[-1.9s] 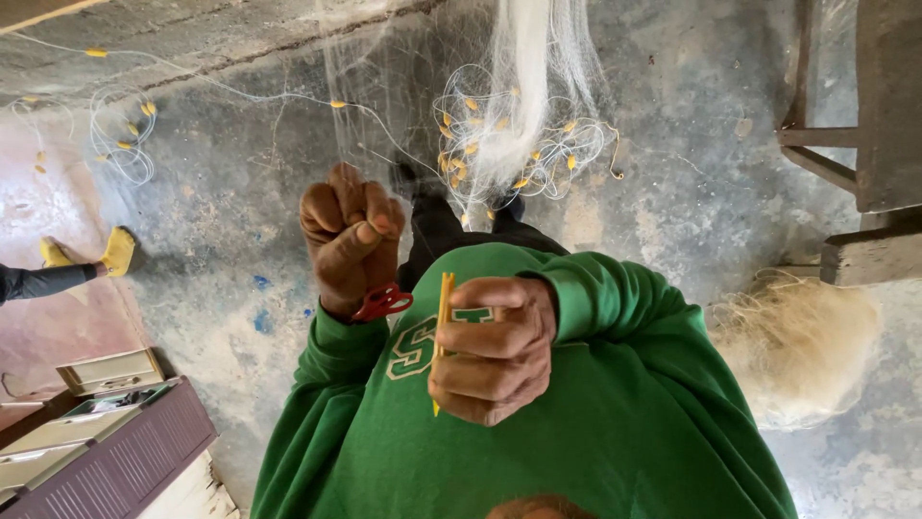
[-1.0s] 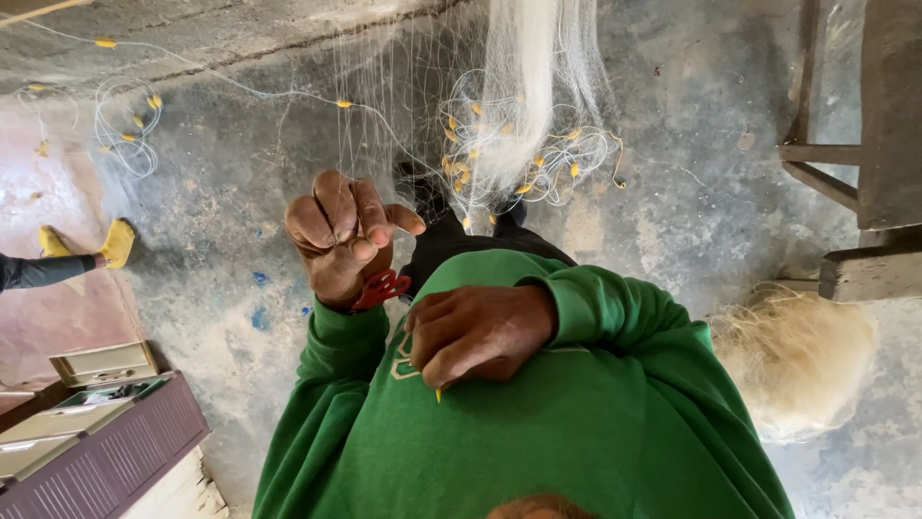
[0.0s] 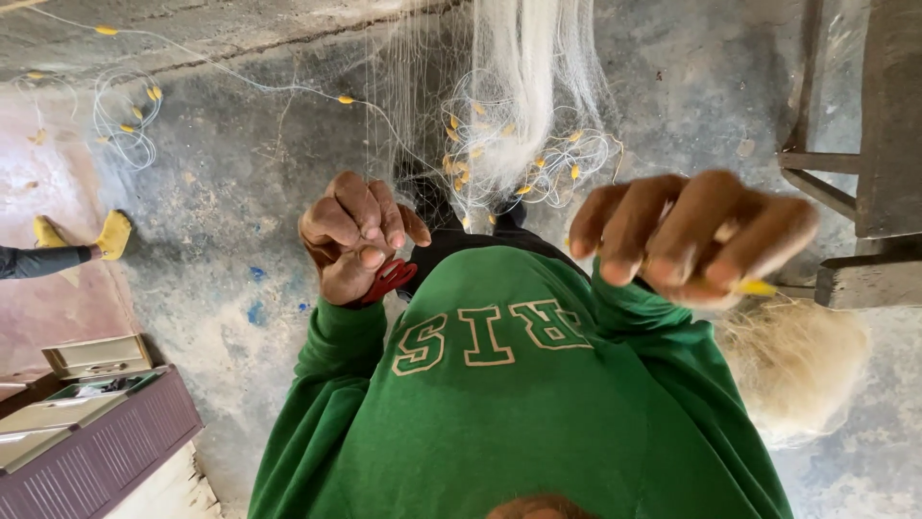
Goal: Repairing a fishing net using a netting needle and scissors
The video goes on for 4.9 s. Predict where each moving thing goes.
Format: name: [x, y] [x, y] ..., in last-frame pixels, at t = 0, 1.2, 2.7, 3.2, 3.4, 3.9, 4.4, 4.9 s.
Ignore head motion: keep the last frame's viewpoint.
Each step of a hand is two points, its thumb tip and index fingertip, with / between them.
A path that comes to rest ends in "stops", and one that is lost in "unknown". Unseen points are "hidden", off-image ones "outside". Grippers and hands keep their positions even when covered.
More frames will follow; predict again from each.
yellow netting needle: [742, 285] [421, 228] [393, 401] [421, 387] [407, 438] [381, 458] [431, 503] [355, 513]
small red-handled scissors: [386, 281] [400, 309] [411, 300] [400, 328] [397, 339] [380, 350] [362, 361] [387, 350]
white fishing net: [504, 101] [490, 115] [510, 127] [497, 145] [511, 152] [490, 152] [471, 172] [468, 177]
left hand: [375, 250]/[359, 253] [367, 214]/[349, 228] [406, 240]/[375, 243] [348, 269]/[345, 263] [325, 284]/[336, 273] [281, 307]/[300, 289] [283, 330]/[279, 309] [384, 304]/[340, 292]
right hand: [699, 291]/[720, 285] [444, 222]/[436, 224] [394, 468]/[388, 451] [411, 380]/[395, 376] [397, 461]/[388, 446] [378, 470]/[398, 438] [432, 503]/[427, 488] [361, 488]/[356, 476]

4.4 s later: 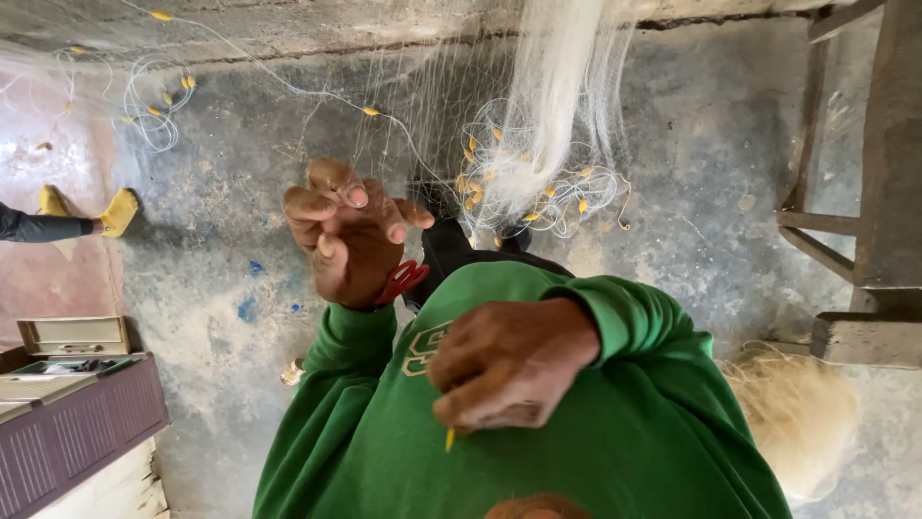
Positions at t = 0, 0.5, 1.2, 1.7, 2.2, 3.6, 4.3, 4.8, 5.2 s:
yellow netting needle: [452, 430] [380, 421] [462, 201] [460, 195] [437, 217] [630, 198] [508, 231] [530, 270] [439, 323]
small red-handled scissors: [401, 283] [427, 275] [423, 279] [428, 277] [433, 282] [425, 300] [410, 289] [435, 267] [434, 264]
white fishing net: [533, 108] [531, 109] [514, 92] [525, 84] [530, 86] [557, 133] [555, 100] [581, 97] [585, 106]
left hand: [331, 240]/[333, 216] [430, 230]/[394, 207] [400, 241]/[402, 213] [396, 233]/[405, 209] [379, 193]/[424, 199] [346, 247]/[378, 205] [320, 251]/[346, 196] [340, 224]/[374, 167] [337, 215]/[377, 165]
right hand: [454, 429]/[449, 417] [391, 396]/[384, 388] [471, 209]/[462, 196] [477, 189]/[467, 195] [454, 209]/[445, 199] [671, 180]/[639, 200] [503, 236]/[500, 237] [531, 273]/[525, 265] [427, 289]/[413, 286]

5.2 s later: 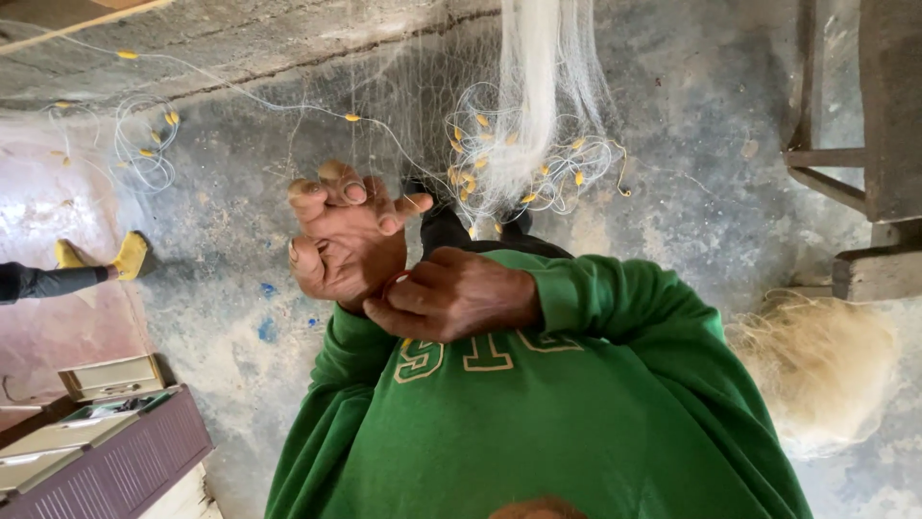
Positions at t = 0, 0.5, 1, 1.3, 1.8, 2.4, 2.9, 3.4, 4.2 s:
yellow netting needle: [408, 342] [392, 345] [398, 334] [402, 331] [493, 248] [466, 243] hidden hidden hidden
small red-handled scissors: [393, 284] [389, 282] [400, 250] [407, 243] [454, 238] [437, 221] [434, 205] stops
white fishing net: [519, 101] [509, 97] [508, 93] [510, 92] [483, 86] [483, 78] [496, 74] [499, 78] [501, 89]
left hand: [287, 252]/[316, 197] [282, 245]/[308, 192] [288, 231]/[298, 184] [288, 223]/[305, 179] [310, 255]/[312, 204] [321, 278]/[320, 209] [389, 242]/[338, 203] [395, 225]/[345, 210] [389, 228]/[351, 214]
right hand: [390, 310]/[378, 308] [379, 310]/[372, 310] [389, 281]/[375, 291] [395, 269]/[384, 283] [457, 249]/[451, 239] [446, 228]/[434, 209] [446, 213]/[436, 202] [443, 208]/[429, 207] [437, 219]/[423, 209]

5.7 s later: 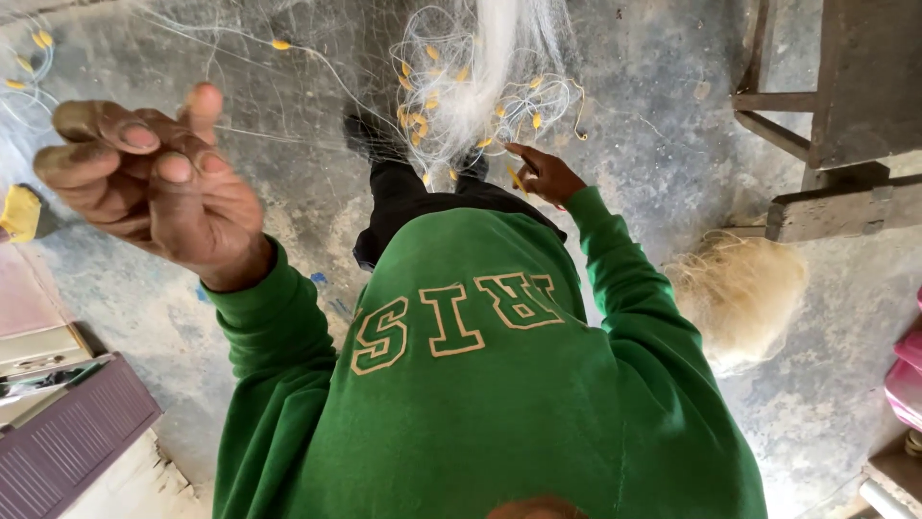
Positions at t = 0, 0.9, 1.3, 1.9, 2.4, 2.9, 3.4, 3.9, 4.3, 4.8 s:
yellow netting needle: [514, 177] [321, 212] [229, 224] [265, 194] [254, 194] [195, 222] [348, 194] [400, 177] [357, 162] [281, 185]
small red-handled scissors: [529, 167] [350, 200] [365, 202] [558, 208] [544, 233] [548, 208] [525, 169] [469, 188] [482, 177] [547, 147]
white fishing net: [468, 79] [469, 61] [453, 54] [472, 52] [477, 52] [520, 97] [540, 78] [500, 63] [500, 63] [507, 45]
left hand: [170, 153]/[115, 156] [316, 256]/[307, 189] [179, 232]/[215, 210] [181, 153]/[218, 159] [172, 171]/[205, 141] [93, 210]/[100, 190] [327, 150]/[342, 144] [458, 191]/[446, 174] [420, 158]/[414, 163] [244, 184]/[265, 144]
right hand: [526, 185]/[505, 146] [324, 207]/[328, 190] [344, 226]/[332, 180] [526, 208]/[533, 187] [534, 257]/[544, 242] [549, 209]/[551, 210] [527, 183]/[528, 127] [477, 189]/[463, 138] [487, 171]/[468, 148] [500, 168]/[489, 134]

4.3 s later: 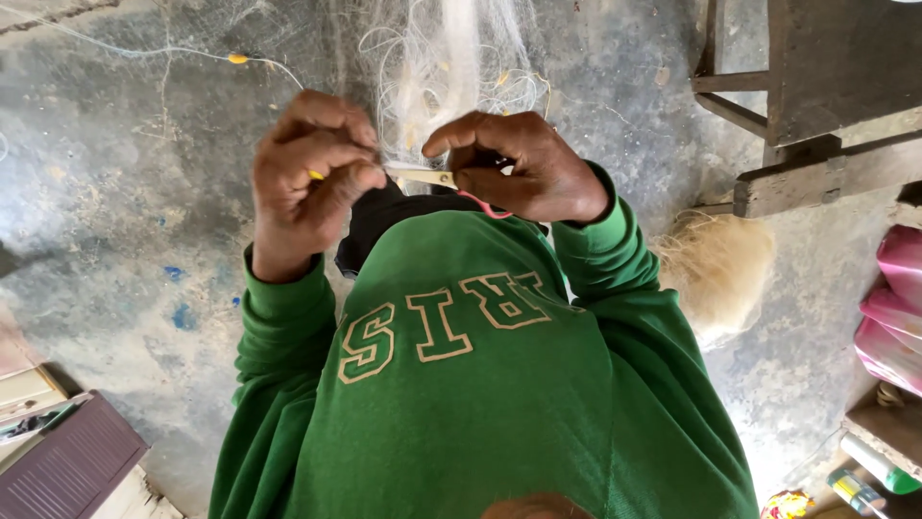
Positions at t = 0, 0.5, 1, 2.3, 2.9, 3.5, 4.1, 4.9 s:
yellow netting needle: [316, 174] [238, 204] [281, 219] [335, 185] [207, 198] [144, 156] [107, 166] [87, 157]
small red-handled scissors: [445, 179] [507, 144] hidden [476, 126] [294, 107] [357, 134] [326, 113] [191, 111]
white fishing net: [454, 65] [456, 47] [452, 23] outside outside outside outside outside
left hand: [379, 165]/[375, 171] [198, 206]/[217, 163] [224, 200]/[254, 170] [306, 142]/[340, 120] [192, 153]/[223, 134] [94, 119]/[112, 90] [39, 151]/[48, 91] [12, 153]/[40, 94]
right hand: [449, 173]/[429, 151] [463, 169]/[449, 136] [321, 162]/[294, 141] [420, 123]/[428, 128] [241, 93]/[236, 84] [299, 121]/[316, 126] [284, 95]/[279, 78] [118, 131]/[122, 123]

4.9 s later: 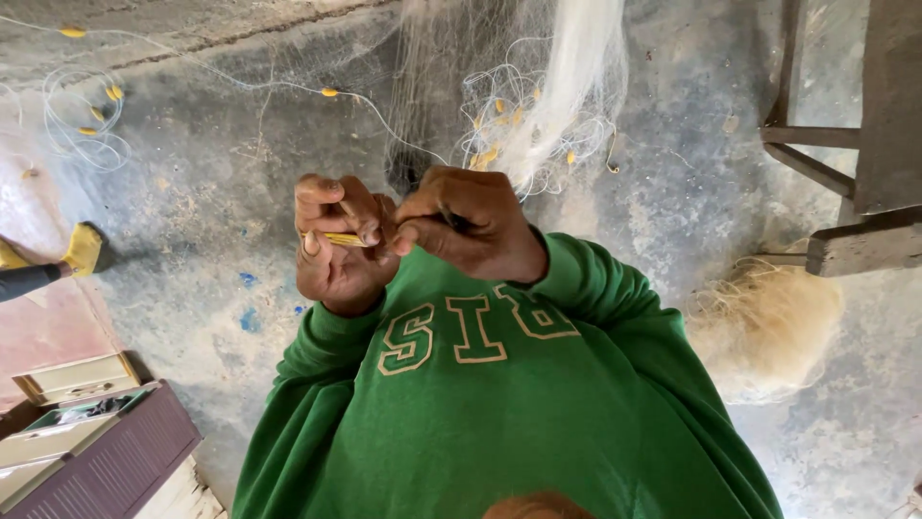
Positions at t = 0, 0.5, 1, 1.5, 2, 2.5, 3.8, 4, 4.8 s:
yellow netting needle: [350, 239] [382, 242] [402, 255] [404, 253] [399, 252] [396, 255] [406, 244] [408, 245] [390, 243]
small red-handled scissors: [447, 216] [504, 245] [500, 257] [532, 265] [543, 280] [509, 296] [483, 252] [483, 255] [556, 256]
white fishing net: [540, 89] [557, 114] [562, 130] [564, 133] [557, 129] [554, 134] [556, 126] [557, 127] [537, 123]
left hand: [304, 236]/[331, 194] [333, 231]/[361, 191] [368, 242]/[397, 204] [361, 232]/[391, 196] [361, 235]/[388, 197] [357, 249]/[363, 197] [348, 211]/[392, 167] [349, 210]/[394, 165] [321, 212]/[367, 170]
right hand: [398, 231]/[396, 222] [463, 241]/[461, 244] [463, 237]/[464, 228] [493, 258]/[490, 236] [486, 266]/[490, 257] [475, 274]/[470, 282] [467, 259]/[473, 257] [474, 257]/[474, 259] [557, 252]/[535, 253]

